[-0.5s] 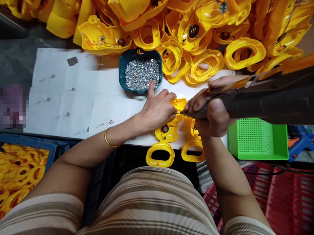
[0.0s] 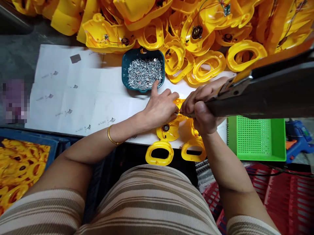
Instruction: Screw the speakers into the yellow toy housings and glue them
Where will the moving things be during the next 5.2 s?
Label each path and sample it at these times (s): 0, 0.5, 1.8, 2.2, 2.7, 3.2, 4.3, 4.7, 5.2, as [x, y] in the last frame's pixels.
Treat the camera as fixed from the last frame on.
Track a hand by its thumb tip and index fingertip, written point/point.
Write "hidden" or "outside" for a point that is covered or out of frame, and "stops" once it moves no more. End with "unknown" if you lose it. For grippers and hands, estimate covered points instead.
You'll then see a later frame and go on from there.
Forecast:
electric screwdriver: [260, 93] hidden outside outside outside outside outside outside outside
left hand: [178, 110]/[178, 107] [174, 113]/[174, 113] [203, 115]/[209, 119] [208, 117]/[211, 119] [212, 113]/[216, 116] [210, 111]/[223, 108] [212, 118]/[211, 113] [209, 118]/[207, 116] [202, 118]/[202, 117]

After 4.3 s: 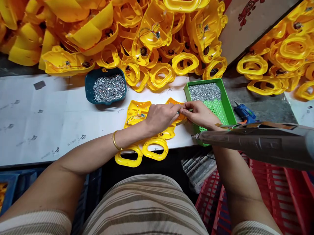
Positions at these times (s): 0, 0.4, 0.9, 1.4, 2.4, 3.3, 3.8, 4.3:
electric screwdriver: [260, 142] [260, 142] [255, 127] [262, 124] hidden [308, 104] [303, 98] [240, 102]
left hand: [178, 113]/[177, 109] [176, 114]/[175, 113] [172, 115]/[172, 114] [172, 115]/[173, 114] [173, 116]/[171, 118] [172, 119]/[169, 120] [171, 119]/[170, 120] [173, 116]/[171, 117]
right hand: [176, 110]/[182, 116] [213, 106]/[199, 100] [222, 136]/[229, 104] [271, 118]/[266, 101] unknown

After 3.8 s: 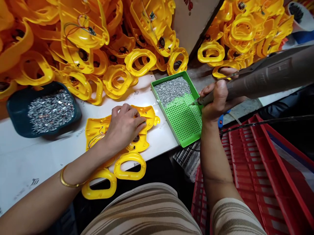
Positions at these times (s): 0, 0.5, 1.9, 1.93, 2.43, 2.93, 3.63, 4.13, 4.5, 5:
electric screwdriver: [258, 78] [196, 99] [204, 83] [205, 82] [208, 120] [214, 137] [217, 154] [215, 151] [196, 174] [181, 172]
yellow toy housing with handle: [99, 147] [99, 147] [99, 147] [99, 147] [106, 147] [104, 141] stops
yellow toy housing with handle: [137, 138] [138, 136] [144, 133] [144, 132] [139, 134] stops
left hand: [146, 122]/[146, 123] [147, 118]/[146, 119] [149, 113]/[147, 114] [149, 113]/[148, 113] [124, 148]/[123, 120] [68, 105]/[71, 97] [62, 98]/[62, 97] unknown
right hand: [194, 83]/[195, 67] [172, 93]/[168, 80] unknown

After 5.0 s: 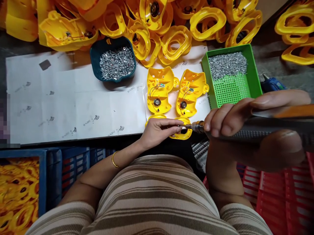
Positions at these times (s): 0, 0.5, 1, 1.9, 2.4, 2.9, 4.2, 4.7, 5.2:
electric screwdriver: [260, 129] [274, 121] [286, 114] [260, 98] [258, 98] [260, 112] [254, 95] [259, 95] [280, 93]
left hand: [181, 130]/[183, 121] [181, 129]/[184, 129] [184, 139]/[189, 118] [184, 141]/[191, 123] [191, 135]/[189, 123] [187, 121]/[187, 119] [185, 129]/[184, 116] [182, 125]/[184, 116] [185, 126]/[185, 116]

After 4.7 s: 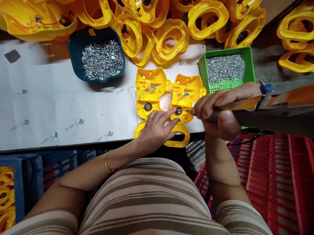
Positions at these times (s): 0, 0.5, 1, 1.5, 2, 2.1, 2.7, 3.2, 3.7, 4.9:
electric screwdriver: [260, 114] [287, 121] outside [307, 121] outside [307, 121] [264, 106] [257, 105] [261, 112] [272, 124]
left hand: [176, 129]/[178, 120] [179, 130]/[179, 120] [176, 131]/[177, 123] [176, 130]/[179, 121] [178, 130]/[178, 121] [178, 130]/[178, 121] [178, 130]/[177, 120] [178, 129]/[177, 120] [178, 129]/[178, 119] [181, 121]/[182, 113]
right hand: [218, 109]/[221, 106] [274, 121]/[274, 100] unknown

